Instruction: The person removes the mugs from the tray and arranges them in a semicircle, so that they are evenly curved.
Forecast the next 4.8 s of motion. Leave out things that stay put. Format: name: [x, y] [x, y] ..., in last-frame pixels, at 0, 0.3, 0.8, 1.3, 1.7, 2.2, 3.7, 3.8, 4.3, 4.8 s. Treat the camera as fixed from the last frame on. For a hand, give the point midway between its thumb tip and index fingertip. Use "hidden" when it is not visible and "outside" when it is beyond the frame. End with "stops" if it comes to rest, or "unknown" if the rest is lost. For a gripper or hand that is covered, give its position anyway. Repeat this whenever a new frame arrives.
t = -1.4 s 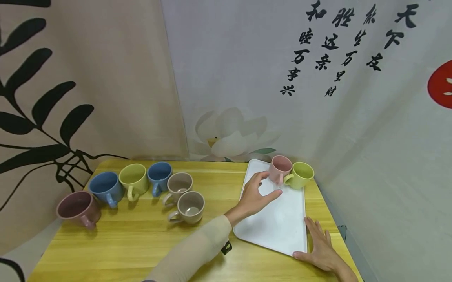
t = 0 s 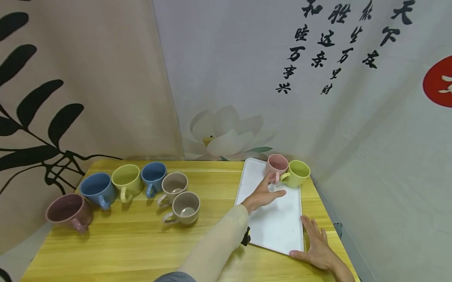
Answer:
light pink mug: [276, 167] [276, 169] [270, 177] [266, 183] [263, 185] [256, 194] [195, 243] [192, 243] [186, 242] [184, 242]
left hand: [276, 181] [272, 179] [261, 180] [255, 188] [251, 190] [242, 199] [177, 245] [175, 244] [170, 243] [168, 243]

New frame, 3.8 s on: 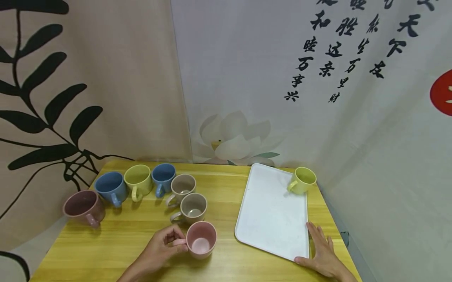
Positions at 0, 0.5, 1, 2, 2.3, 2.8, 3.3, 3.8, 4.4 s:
left hand: [182, 243] [178, 242] [176, 241] [170, 231] [167, 218] [189, 193] [219, 181] [257, 172] [284, 173]

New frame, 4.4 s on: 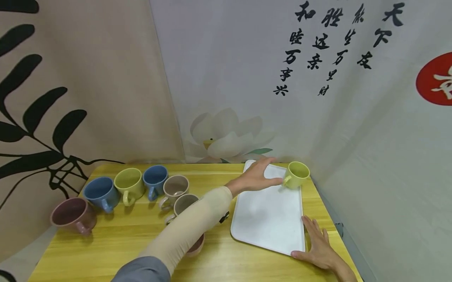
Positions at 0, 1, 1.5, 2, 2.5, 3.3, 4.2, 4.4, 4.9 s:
yellow-green mug: [297, 175] [297, 175] [294, 175] [288, 182] [286, 185] [288, 184] [263, 175] [251, 175] [212, 175]
left hand: [276, 169] [283, 184] [285, 183] [278, 187] [275, 190] [274, 187] [247, 180] [234, 180] [196, 183]

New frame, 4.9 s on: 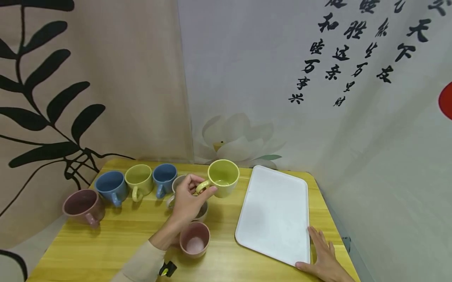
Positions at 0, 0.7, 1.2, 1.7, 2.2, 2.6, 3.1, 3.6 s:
yellow-green mug: [223, 178] [171, 185] [155, 220] [158, 262] [169, 269] [172, 268] stops
left hand: [206, 185] [154, 195] [131, 227] [137, 256] [149, 263] [152, 262] [153, 264] [155, 264]

